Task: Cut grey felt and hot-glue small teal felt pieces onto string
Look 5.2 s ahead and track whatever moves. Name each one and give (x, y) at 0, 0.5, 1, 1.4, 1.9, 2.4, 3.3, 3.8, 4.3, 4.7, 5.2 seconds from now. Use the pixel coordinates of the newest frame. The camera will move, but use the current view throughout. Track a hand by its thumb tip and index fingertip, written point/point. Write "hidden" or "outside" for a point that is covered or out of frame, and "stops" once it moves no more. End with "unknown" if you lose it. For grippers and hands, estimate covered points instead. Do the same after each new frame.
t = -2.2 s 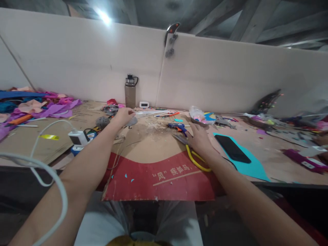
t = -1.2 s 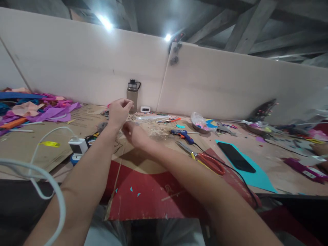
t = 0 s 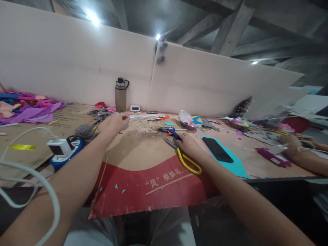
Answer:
left hand: (129, 118)/(130, 120) (125, 118)/(126, 120) (126, 119)/(127, 121) (127, 119)/(127, 120) (126, 119)/(126, 120) (129, 121)/(130, 122) (130, 122)/(130, 123) (131, 123)/(132, 125) (136, 129)/(136, 132) stops
right hand: (178, 138)/(178, 139) (176, 138)/(176, 139) (167, 141)/(166, 132) outside/(95, 228) outside (132, 212)/(113, 200) (134, 139)/(138, 134) (142, 135)/(139, 137) (141, 134)/(138, 133) (141, 135)/(141, 134) (144, 134)/(143, 136)

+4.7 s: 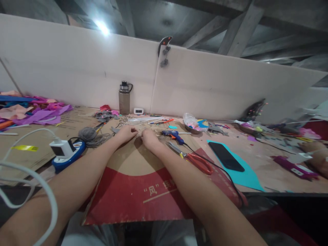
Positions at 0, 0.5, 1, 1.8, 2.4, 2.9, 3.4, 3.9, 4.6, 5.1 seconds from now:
small teal felt star: hidden hidden hidden hidden hidden (165, 115) (139, 122) (146, 131) (140, 148) (140, 148)
piece of twine string: hidden hidden hidden hidden hidden hidden hidden hidden (103, 142) (110, 135)
left hand: (136, 133)/(138, 134) (137, 133)/(138, 134) (137, 134)/(139, 134) (139, 135)/(140, 137) (139, 136)/(140, 138) (144, 129)/(143, 132) (143, 123)/(142, 126) (147, 129)/(145, 133) (103, 99)/(107, 104) (102, 97)/(106, 103)
right hand: (142, 137)/(142, 137) (146, 136)/(144, 138) (145, 137)/(142, 137) (170, 121)/(170, 123) unknown

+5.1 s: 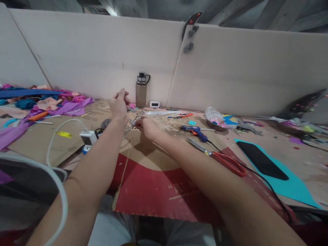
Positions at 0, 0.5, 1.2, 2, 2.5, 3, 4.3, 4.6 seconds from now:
piece of twine string: (131, 126) (131, 121) (140, 134) (165, 130) (177, 141) (172, 139) (169, 134) (167, 135)
right hand: (139, 127)/(136, 129) (133, 127)/(132, 127) (162, 119)/(162, 119) (184, 105)/(179, 110) (172, 130)/(169, 127) (175, 125)/(175, 128) (193, 117)/(191, 120) (194, 137)/(195, 135)

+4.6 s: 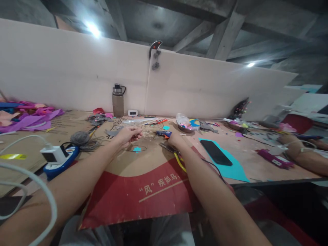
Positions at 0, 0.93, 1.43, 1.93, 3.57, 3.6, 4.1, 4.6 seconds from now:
blue hot glue gun: (165, 135) (158, 123) (154, 126) hidden (155, 125) (155, 125) (164, 130) (164, 135)
piece of twine string: (140, 143) (133, 144) (132, 144) (133, 145) (133, 144) (133, 144) (137, 143) (140, 141)
left hand: (143, 130)/(141, 132) (136, 129)/(135, 131) (137, 129)/(135, 131) (138, 129)/(135, 131) (137, 128)/(136, 131) (137, 129)/(136, 131) (140, 128)/(138, 130) (145, 129)/(142, 132)
right hand: (167, 142)/(168, 141) (156, 131)/(155, 128) (155, 134)/(154, 130) unknown

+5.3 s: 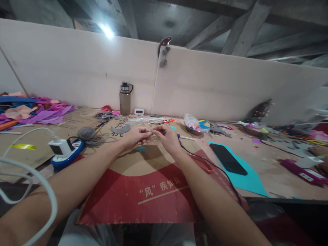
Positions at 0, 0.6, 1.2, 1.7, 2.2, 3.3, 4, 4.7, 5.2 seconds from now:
yellow-handled scissors: hidden hidden hidden hidden hidden (182, 160) (168, 149) (161, 148) (162, 148)
piece of twine string: (151, 135) (155, 136) (155, 135) (155, 132) (153, 134) (138, 137) (139, 135) stops
left hand: (154, 133)/(150, 138) (156, 136)/(151, 140) (155, 134)/(151, 138) (153, 131)/(151, 135) (154, 132)/(154, 136) (147, 124)/(145, 127) stops
right hand: (154, 130)/(154, 130) (157, 126)/(163, 136) (158, 127)/(160, 132) (172, 120)/(160, 127) (155, 127)/(154, 129) (189, 164)/(187, 162) (169, 155)/(163, 139) (157, 149)/(155, 145) (157, 149)/(156, 145)

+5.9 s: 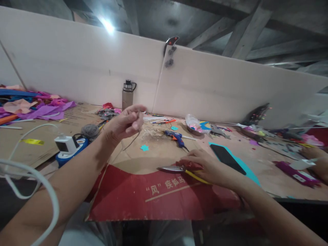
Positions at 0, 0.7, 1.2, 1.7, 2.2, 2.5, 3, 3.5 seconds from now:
yellow-handled scissors: (187, 172) (173, 163) stops
small teal felt star: (145, 148) (145, 148) (145, 148) (145, 148) (145, 148) (145, 148) (147, 148) (151, 139)
piece of twine string: (133, 141) (150, 140) (149, 143) (156, 138) (157, 138) (155, 130) (162, 147) (158, 139)
left hand: (137, 114)/(145, 110) (160, 125)/(161, 115) (158, 124)/(162, 119) (158, 128)/(159, 127) (159, 127)/(155, 131) (149, 123)/(148, 128) (145, 148)/(145, 146) (150, 139)/(151, 137)
right hand: (190, 169)/(179, 161) (162, 130)/(158, 127) (156, 124)/(157, 127) (157, 128)/(159, 132) (158, 128)/(160, 132) (165, 126)/(166, 128) (164, 128)/(167, 131) (159, 132)/(160, 135)

